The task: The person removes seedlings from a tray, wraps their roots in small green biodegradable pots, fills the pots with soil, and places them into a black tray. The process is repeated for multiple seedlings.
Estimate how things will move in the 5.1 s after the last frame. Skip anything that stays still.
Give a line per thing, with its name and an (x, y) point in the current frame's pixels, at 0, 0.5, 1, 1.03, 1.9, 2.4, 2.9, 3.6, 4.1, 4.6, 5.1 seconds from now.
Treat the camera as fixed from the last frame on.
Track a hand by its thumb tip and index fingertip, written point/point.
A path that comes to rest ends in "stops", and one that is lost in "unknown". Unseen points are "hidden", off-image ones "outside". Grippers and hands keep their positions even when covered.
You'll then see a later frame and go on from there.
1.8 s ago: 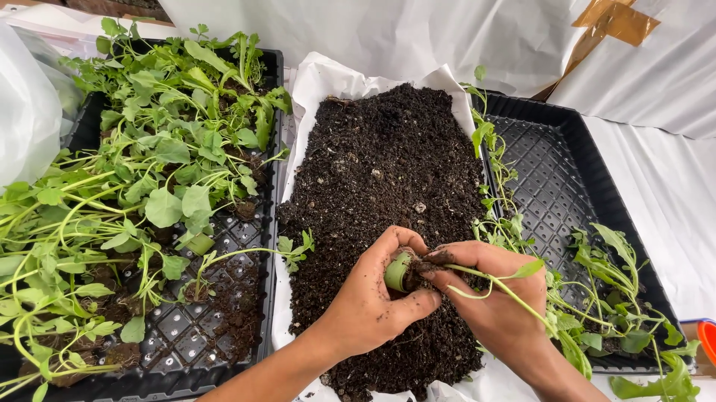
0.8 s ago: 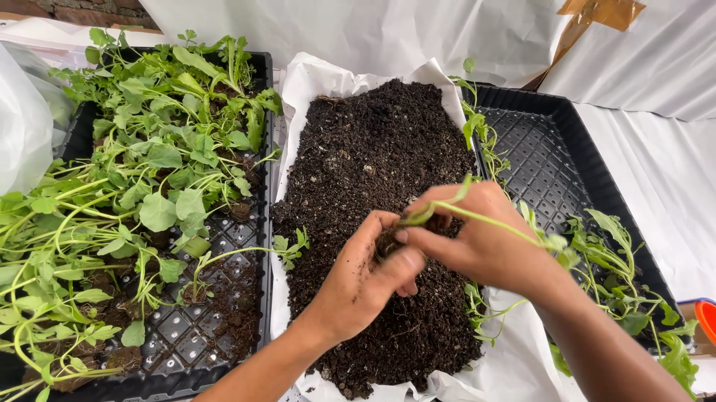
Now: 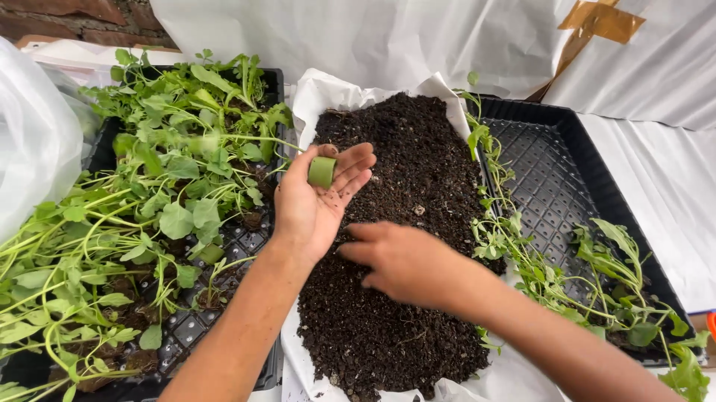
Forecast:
small green biodegradable pot: (322, 172) (356, 196) (386, 203) (385, 203) (382, 206) (379, 206) (379, 210) (380, 204) (346, 200) (350, 216) (352, 218)
long-stemmed green seedling: (263, 138) (286, 169) (295, 178) (293, 178) (291, 177) (289, 170) (290, 168) (294, 153) (326, 146) (378, 136) (366, 137)
left hand: (313, 147)/(332, 154) (349, 168)/(367, 175) (370, 175)/(394, 188) (369, 177)/(392, 191) (364, 178)/(381, 197) (367, 176)/(385, 194) (365, 185)/(378, 206) (362, 175)/(380, 196) (384, 202)/(367, 208) (370, 224)/(361, 217) (374, 222)/(367, 206)
right hand: (363, 279)/(339, 253) (404, 273)/(386, 267) (398, 209)/(395, 174) (402, 212)/(395, 176) (386, 214)/(388, 196) (384, 217)/(383, 196) (385, 218)/(393, 200) (382, 212)/(385, 200) (386, 265)/(370, 233) (393, 248)/(373, 239) (364, 230)/(350, 191)

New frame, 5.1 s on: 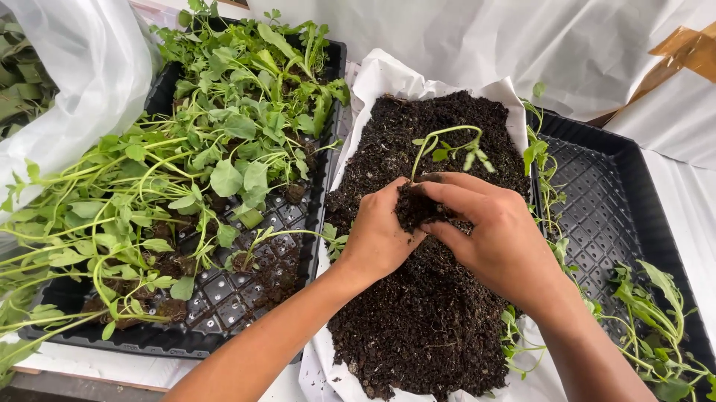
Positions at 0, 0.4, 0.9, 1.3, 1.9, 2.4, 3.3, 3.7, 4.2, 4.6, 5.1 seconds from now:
small green biodegradable pot: (407, 212) (412, 221) (415, 226) (412, 223) (415, 228) (416, 233) (414, 235) (416, 237) (424, 229) (442, 242) (438, 250)
long-stemmed green seedling: (442, 132) (466, 157) (484, 192) (484, 176) (492, 193) (496, 206) (494, 186) (493, 220) (497, 197) (513, 218) (516, 253)
left hand: (430, 221)/(425, 203) (423, 234)/(421, 220) (421, 232)/(420, 234) (429, 227)/(437, 220) (437, 231)/(449, 219) (435, 233)/(426, 241) (420, 242)/(450, 219) (445, 231)/(444, 234) (433, 251)/(451, 208) (449, 258)/(452, 230) (442, 256)/(452, 236)
right hand: (426, 228)/(419, 185) (427, 226)/(413, 216) (434, 227)/(410, 225) (455, 243)/(419, 224) (462, 246)/(424, 223) (462, 242)/(427, 223) (467, 277)/(419, 233) (461, 253)/(420, 228) (479, 252)/(464, 228) (463, 249)/(467, 229) (453, 255)/(455, 237)

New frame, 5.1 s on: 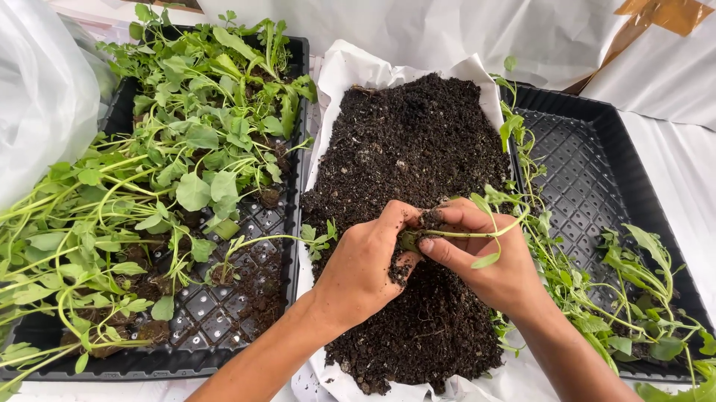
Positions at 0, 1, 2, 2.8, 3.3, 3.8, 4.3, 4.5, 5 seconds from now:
small green biodegradable pot: (409, 240) (412, 243) (414, 246) (417, 222) (416, 227) (432, 222) (432, 223) (440, 221) (665, 162)
long-stemmed green seedling: (487, 234) (483, 225) (484, 223) (485, 202) (461, 183) (469, 180) (473, 183) (483, 183) outside
left hand: (413, 247)/(419, 225) (416, 259)/(425, 223) (404, 271)/(422, 182) (421, 235)/(423, 207) (410, 241)/(404, 217) (393, 241)/(416, 203) (379, 221)/(406, 203) (385, 217)/(421, 200) (371, 232)/(386, 205)
right hand: (427, 243)/(428, 224) (430, 248)/(427, 234) (432, 245)/(433, 233) (418, 243)/(438, 243) (425, 239)/(430, 206) (437, 234)/(435, 207) (442, 236)/(438, 208) (449, 234)/(446, 204) (658, 171)/(656, 155)

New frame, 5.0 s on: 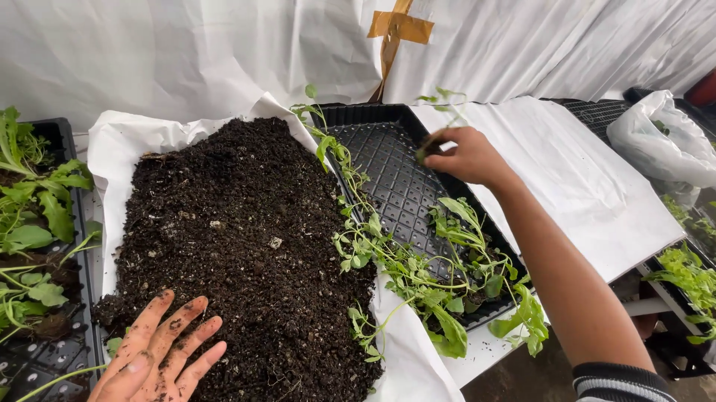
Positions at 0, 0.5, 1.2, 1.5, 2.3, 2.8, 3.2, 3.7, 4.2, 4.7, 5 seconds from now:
small green biodegradable pot: (426, 153) (449, 197) hidden hidden hidden hidden hidden hidden hidden hidden hidden
long-stemmed green seedling: (450, 114) (449, 167) (463, 185) (468, 193) hidden hidden hidden hidden hidden hidden hidden
small green biodegradable pot: outside outside outside outside outside outside outside outside (235, 324) (222, 343) (222, 343)
long-stemmed green seedling: (65, 376) (65, 376) (65, 376) (65, 376) (65, 376) (65, 376) (65, 376) (65, 376) (67, 400) (246, 290) (349, 227)
left hand: (143, 340)/(172, 294) (155, 345)/(180, 305) (175, 352)/(199, 306) (174, 349)/(191, 303) (224, 344)/(220, 298) outside outside outside outside (98, 347)/(123, 327) (253, 286)/(259, 268)
right hand: (424, 162)/(420, 149) (450, 207)/(454, 202) (478, 217)/(477, 218) (502, 185)/(480, 181) (245, 282)/(228, 250) outside outside (6, 401)/outside (254, 344)/(239, 302) (263, 288)/(209, 233) (275, 310)/(250, 237)

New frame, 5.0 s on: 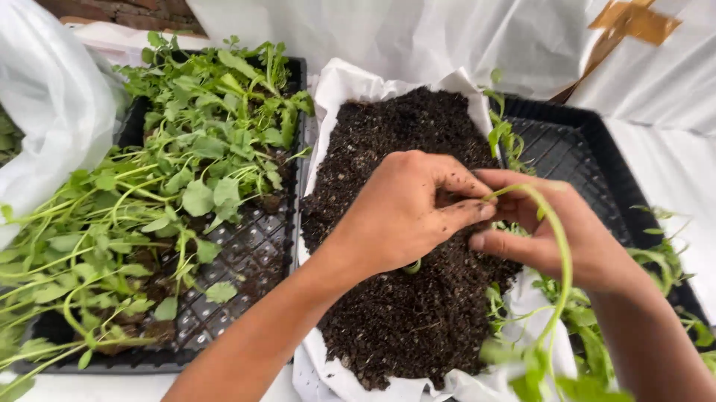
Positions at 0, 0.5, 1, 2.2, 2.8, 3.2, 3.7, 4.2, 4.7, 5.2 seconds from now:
small green biodegradable pot: (412, 266) (408, 258) (421, 249) (404, 283) (381, 256) (379, 261) (373, 260) (392, 259) (389, 272) (387, 273)
long-stemmed green seedling: (546, 207) (567, 227) (544, 246) (537, 278) (511, 265) (502, 270) (519, 268) (519, 271) (493, 279) (473, 296)
left hand: (494, 213)/(498, 202) (404, 284)/(415, 233) (423, 277)/(429, 241) (418, 310)/(424, 279) (367, 270)/(386, 238) (393, 285)/(381, 231) (398, 269)/(392, 246) (408, 278)/(397, 256) (410, 290)/(400, 275) (406, 290)/(398, 277)
right hand: (474, 248)/(465, 182) (494, 236)/(474, 203) (474, 264)/(453, 230) (447, 297)/(434, 260) (430, 277)/(420, 250) (423, 269)/(415, 247) (436, 279)/(425, 249) (434, 280)/(421, 254) (415, 280)/(417, 255) (403, 284)/(404, 264)

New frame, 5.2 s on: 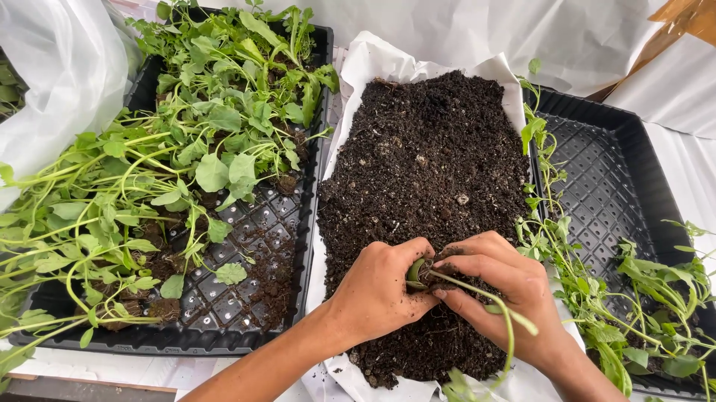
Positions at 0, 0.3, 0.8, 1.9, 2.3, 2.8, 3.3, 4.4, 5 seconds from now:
small green biodegradable pot: (417, 275) (416, 260) (437, 167) (386, 186) (425, 195) (428, 199) (419, 193) (419, 205) (430, 216)
long-stemmed green seedling: (501, 305) (508, 279) (534, 156) (314, 117) (348, 193) (354, 215) (350, 224) (351, 238) (354, 246)
left hand: (435, 295)/(428, 280) (437, 287)/(440, 269) (471, 173)/(463, 172) (375, 171)/(387, 171) (406, 185)/(410, 184) (413, 198)/(418, 186) (410, 201)/(415, 192) (412, 212)/(417, 198) (422, 222)/(433, 211)
right hand: (436, 290)/(439, 268) (441, 269)/(436, 244) (467, 150)/(454, 127) (454, 290)/(440, 270) (476, 271)/(459, 256) (453, 206)/(437, 170) (440, 197)/(434, 168) (452, 217)/(433, 208) (444, 217)/(436, 211)

